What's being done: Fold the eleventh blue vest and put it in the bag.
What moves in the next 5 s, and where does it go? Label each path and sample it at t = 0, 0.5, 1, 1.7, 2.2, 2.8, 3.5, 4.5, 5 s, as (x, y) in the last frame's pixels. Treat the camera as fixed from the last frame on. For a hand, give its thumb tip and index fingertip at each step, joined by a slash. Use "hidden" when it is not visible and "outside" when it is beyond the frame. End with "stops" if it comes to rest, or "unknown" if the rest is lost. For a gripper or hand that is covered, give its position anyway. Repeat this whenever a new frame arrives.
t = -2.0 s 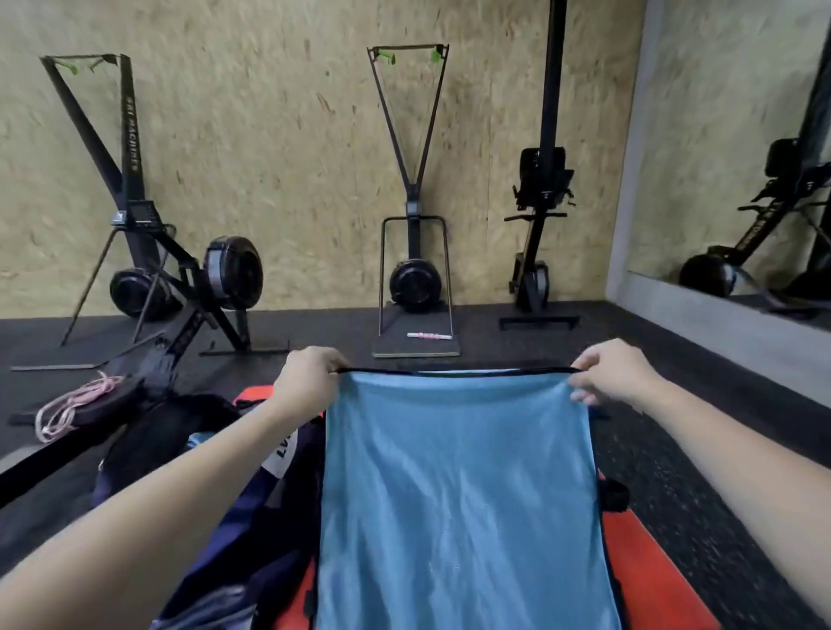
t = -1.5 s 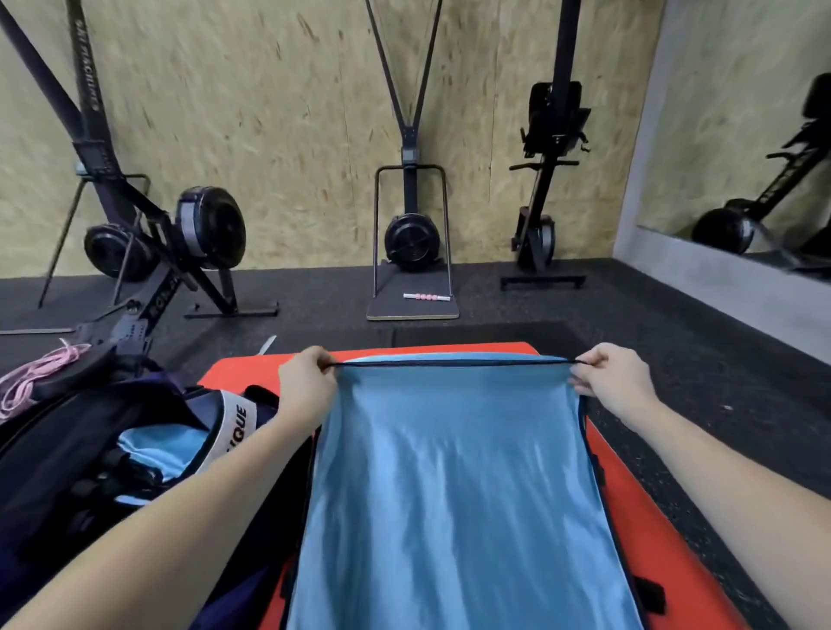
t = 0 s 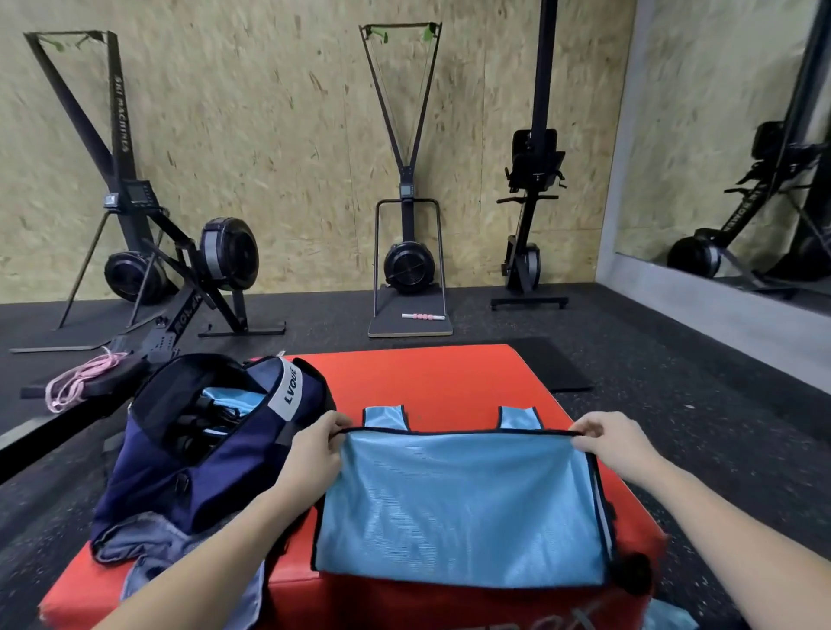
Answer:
light blue vest with black side straps: (461, 500) (461, 500) (464, 477) (460, 466) (459, 460) (465, 463) (482, 437) (445, 453) (457, 475)
left hand: (336, 440)/(351, 431) (366, 446)/(368, 435) (370, 408)/(374, 399) (366, 397)/(368, 388) (441, 474)/(431, 452) (412, 493)/(384, 474) (401, 446)/(388, 427) (417, 553)/(407, 527) (396, 557)/(392, 557)
right hand: (575, 448)/(568, 442) (539, 449)/(543, 443) (537, 413)/(538, 408) (531, 401)/(535, 399) (474, 468)/(485, 453) (520, 502)/(529, 475) (529, 522)/(538, 526) (521, 513)/(529, 515) (541, 552)/(550, 552)

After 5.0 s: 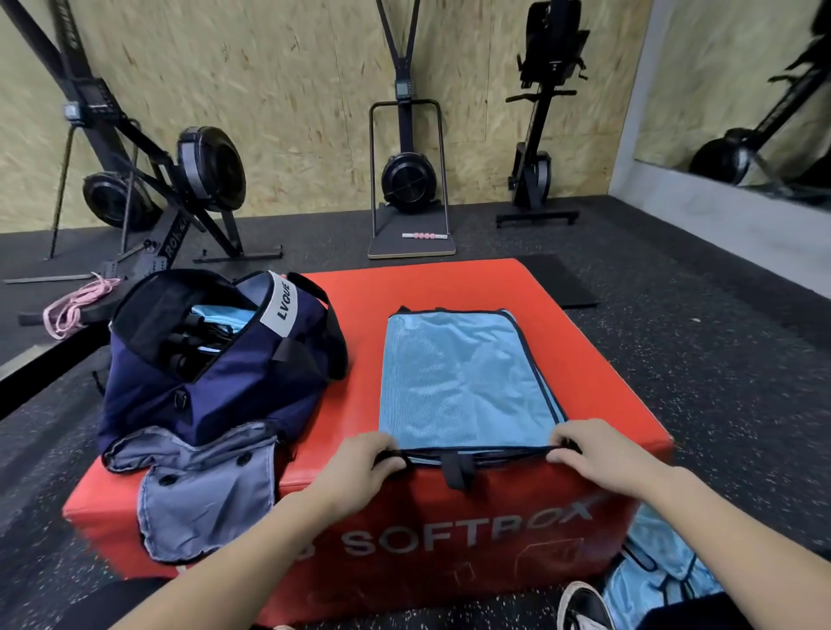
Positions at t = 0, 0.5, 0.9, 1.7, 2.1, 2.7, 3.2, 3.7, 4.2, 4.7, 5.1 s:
light blue vest with black side straps: (464, 386) (468, 411) (470, 398) (457, 395) (459, 401) (482, 403) (452, 411) (443, 387) (442, 400) (443, 405) (443, 390)
left hand: (403, 462)/(399, 462) (389, 395)/(399, 391) (395, 352)/(403, 345) (400, 332)/(395, 318) (405, 351)/(406, 342) (447, 362)/(435, 353) (478, 373)/(466, 349) (447, 424)/(444, 405) (401, 471)/(404, 465) (396, 411)/(400, 413) (388, 356)/(393, 358)
right hand: (548, 455)/(557, 455) (532, 394)/(532, 395) (513, 348)/(512, 347) (433, 344)/(439, 332) (454, 347)/(450, 347) (500, 354)/(498, 356) (476, 403)/(507, 407) (491, 420)/(493, 408) (497, 473)/(494, 452) (501, 420)/(507, 416) (470, 360)/(468, 359)

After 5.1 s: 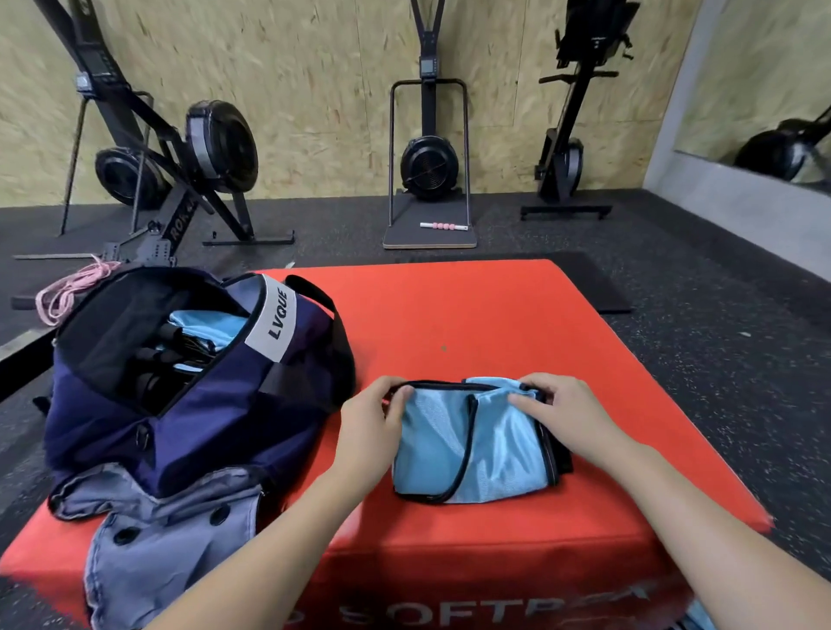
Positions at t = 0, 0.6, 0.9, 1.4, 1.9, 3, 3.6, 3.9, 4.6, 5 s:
light blue vest with black side straps: (474, 439) (472, 440) (471, 438) (476, 418) (472, 406) (477, 430) (474, 423) (477, 429) (471, 429) (446, 417)
left hand: (406, 390)/(412, 393) (411, 437)/(419, 429) (418, 419)/(426, 411) (424, 431)/(426, 433) (461, 471)/(454, 458) (433, 400)/(434, 390) (464, 404)/(443, 428) (465, 430)/(446, 448) (437, 411)/(451, 399) (414, 419)/(418, 382)
right hand: (510, 400)/(507, 398) (493, 392)/(497, 390) (488, 383)/(492, 373) (511, 419)/(513, 418) (480, 468)/(486, 468) (507, 406)/(510, 407) (508, 400)/(518, 400) (494, 420)/(508, 408) (499, 421)/(498, 407) (483, 401)/(508, 397)

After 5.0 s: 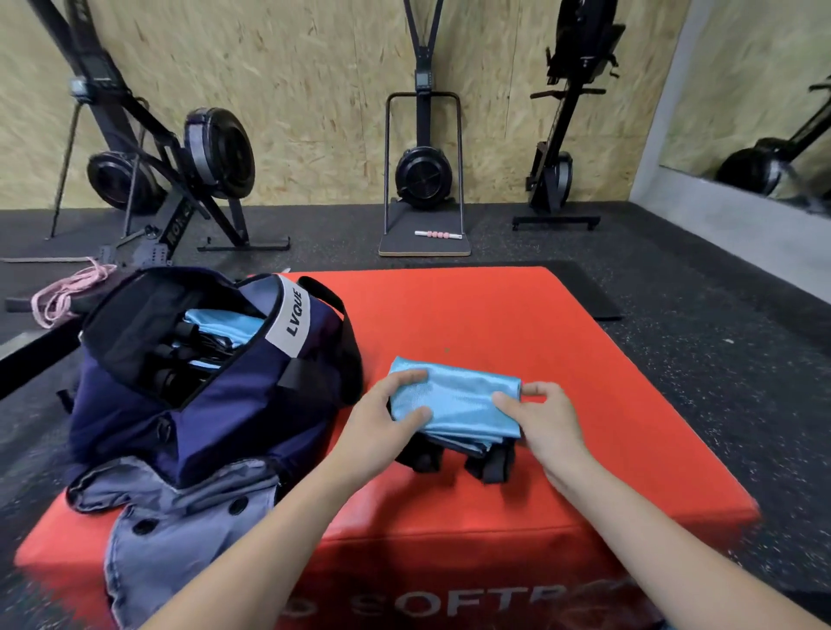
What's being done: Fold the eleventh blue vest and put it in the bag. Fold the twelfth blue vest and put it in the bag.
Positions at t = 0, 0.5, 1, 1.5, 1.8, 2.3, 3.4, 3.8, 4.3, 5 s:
light blue vest with black side straps: (457, 409) (317, 346) (176, 301) (214, 294) (208, 296) hidden hidden hidden hidden hidden
light blue vest with black trim: outside outside outside outside outside outside outside outside outside (719, 618)
navy LVQUE duffel bag: (208, 383) (208, 383) (208, 383) (208, 383) (222, 390) (198, 334) (321, 364) stops
left hand: (426, 411)/(430, 376) (287, 359)/(272, 332) (144, 301)/(141, 281) (178, 295)/(174, 287) (156, 314)/(151, 297) (72, 210)/(103, 208) (555, 399)/(522, 333) outside/(768, 563) outside/(733, 619) outside/(724, 614)
right hand: (490, 395)/(514, 392) (357, 362)/(357, 329) (214, 322)/(222, 302) (244, 309)/(262, 291) (241, 305)/(275, 311) (228, 211)/(286, 209) (595, 416)/(612, 370) outside outside (747, 603)/(744, 594)

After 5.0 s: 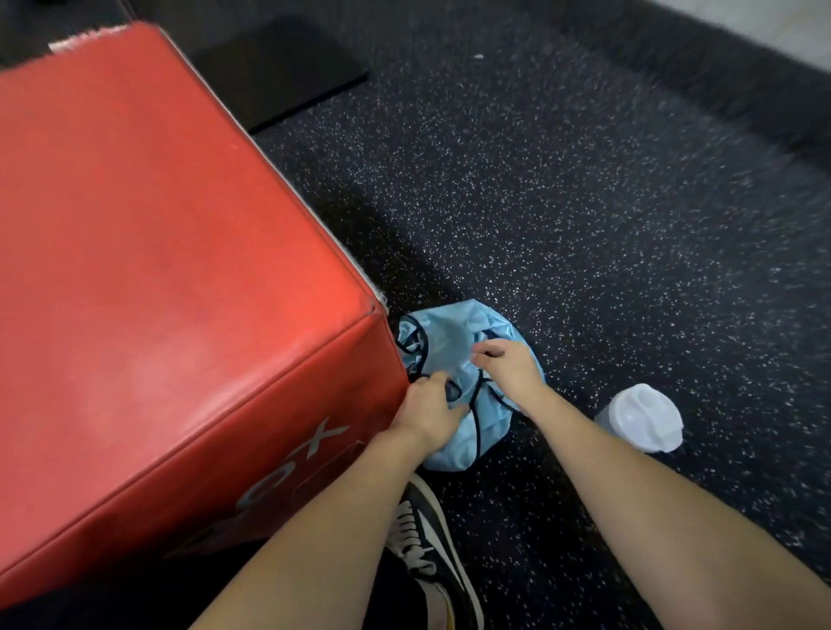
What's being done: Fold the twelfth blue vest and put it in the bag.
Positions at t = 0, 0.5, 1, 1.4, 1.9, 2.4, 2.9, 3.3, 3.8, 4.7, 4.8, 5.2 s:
light blue vest with black trim: (462, 377) (493, 491) hidden hidden hidden hidden hidden outside outside outside (19, 372) outside
left hand: (470, 407)/(452, 383) (458, 367)/(397, 292) unknown
right hand: (472, 358)/(469, 350) (472, 228)/(464, 180) unknown

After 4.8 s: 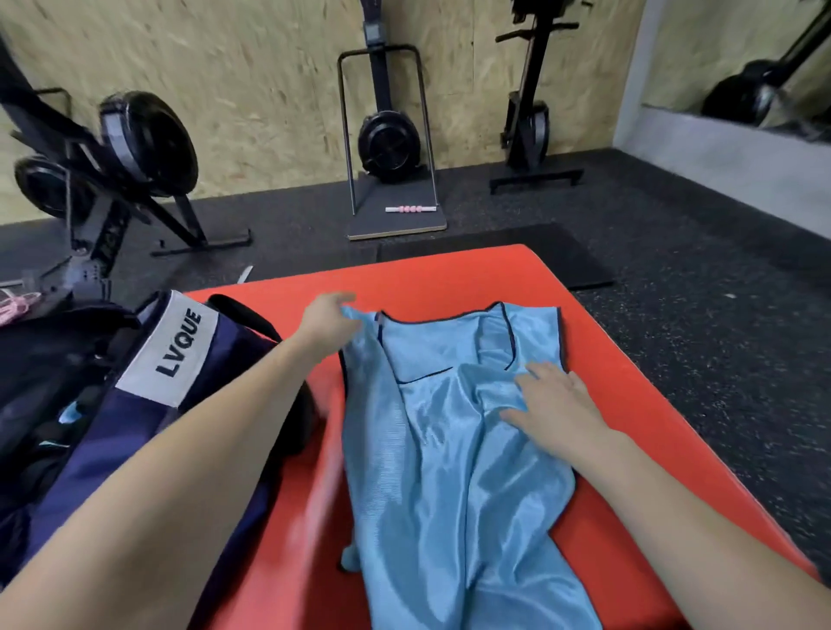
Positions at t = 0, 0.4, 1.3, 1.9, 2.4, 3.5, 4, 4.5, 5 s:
light blue vest with black trim: (457, 465) (459, 495) (450, 449) (446, 425) (442, 423) (458, 348) (456, 429) (452, 422) (448, 425)
left hand: (354, 324)/(354, 298) (408, 475)/(412, 447) (356, 426)/(357, 409) (436, 530)/(425, 483) (426, 504)/(419, 480) (234, 106)/(229, 114) (371, 486)/(359, 483) (403, 520)/(403, 518) (373, 504)/(378, 496)
right hand: (496, 404)/(511, 373) (508, 437)/(521, 405) (520, 425)/(525, 401) (454, 540)/(448, 475) (454, 485)/(456, 487) (753, 76)/(735, 79) (588, 454)/(589, 416) (447, 526)/(442, 496) (459, 495)/(450, 483)

